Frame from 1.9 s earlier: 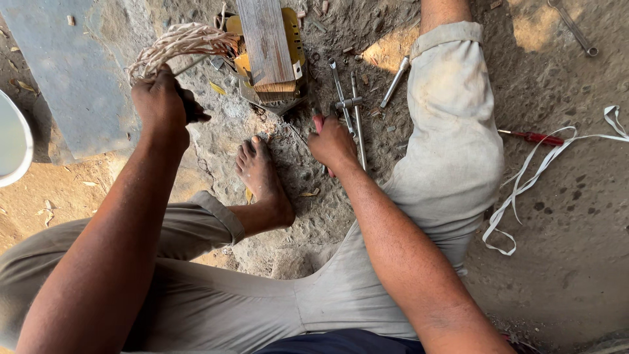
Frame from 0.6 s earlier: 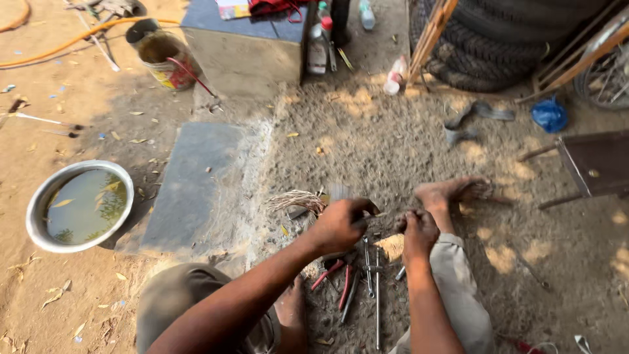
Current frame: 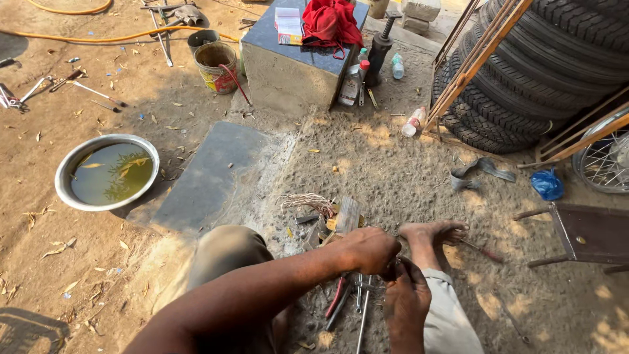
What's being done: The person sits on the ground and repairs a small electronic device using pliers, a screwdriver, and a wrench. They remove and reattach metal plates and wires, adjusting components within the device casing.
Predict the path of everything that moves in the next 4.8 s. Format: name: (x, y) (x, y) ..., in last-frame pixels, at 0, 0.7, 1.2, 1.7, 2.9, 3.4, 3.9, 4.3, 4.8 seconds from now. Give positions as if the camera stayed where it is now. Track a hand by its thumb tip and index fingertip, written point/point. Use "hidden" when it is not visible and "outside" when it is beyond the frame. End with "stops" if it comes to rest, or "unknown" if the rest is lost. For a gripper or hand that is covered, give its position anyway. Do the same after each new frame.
left hand: (390, 271)/(385, 263) (382, 255)/(378, 252) (388, 258)/(384, 252) (384, 258)/(384, 250) (369, 257)/(365, 257) (381, 257)/(376, 255) stops
right hand: (402, 268)/(402, 259) (390, 260)/(384, 257) (389, 258)/(380, 264) (386, 260)/(380, 267) (388, 258)/(382, 264) (402, 256)/(396, 253) (404, 258)/(402, 255) (401, 258)/(394, 256) (400, 254)/(395, 255)

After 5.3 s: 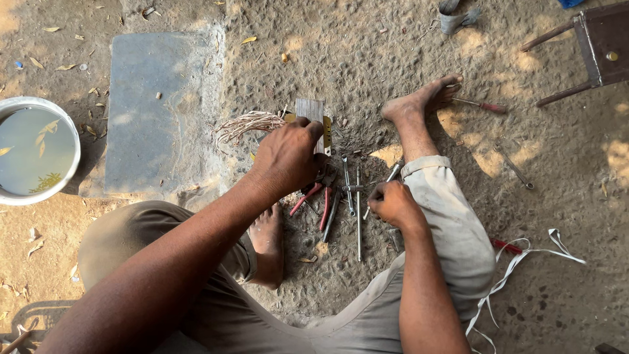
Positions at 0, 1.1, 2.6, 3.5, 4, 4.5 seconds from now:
T-handle socket wrench: (359, 209) (359, 209) (350, 189) (344, 190) (339, 194) (337, 191)
transformer with wire bundle: (310, 122) (310, 122) (324, 127) (317, 130) stops
left hand: (322, 160)/(317, 140) (321, 156)/(313, 142) (318, 165)/(302, 113) (314, 156)/(308, 132) stops
right hand: (372, 196)/(370, 194) (342, 199)/(345, 199) (343, 166)/(337, 174) (338, 172)/(332, 179) (339, 172)/(343, 173) (334, 172)/(349, 167)

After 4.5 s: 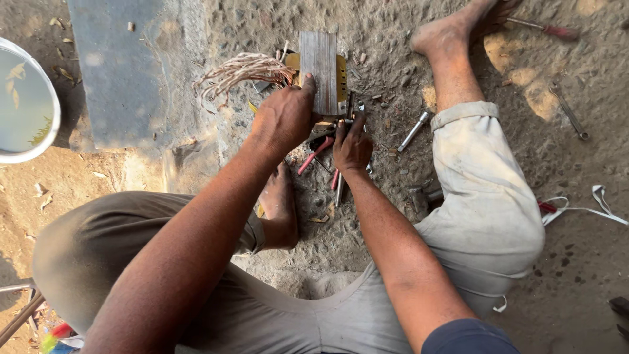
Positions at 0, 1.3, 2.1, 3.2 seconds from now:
T-handle socket wrench: (345, 155) (362, 156) (341, 147) (341, 147)
left hand: (315, 112)/(306, 81) (313, 112)/(306, 77) (317, 110)/(308, 82) (274, 153)/(277, 136)
right hand: (341, 122)/(359, 114) (349, 126)/(344, 126) (367, 139)/(374, 135) (355, 143)/(363, 140)

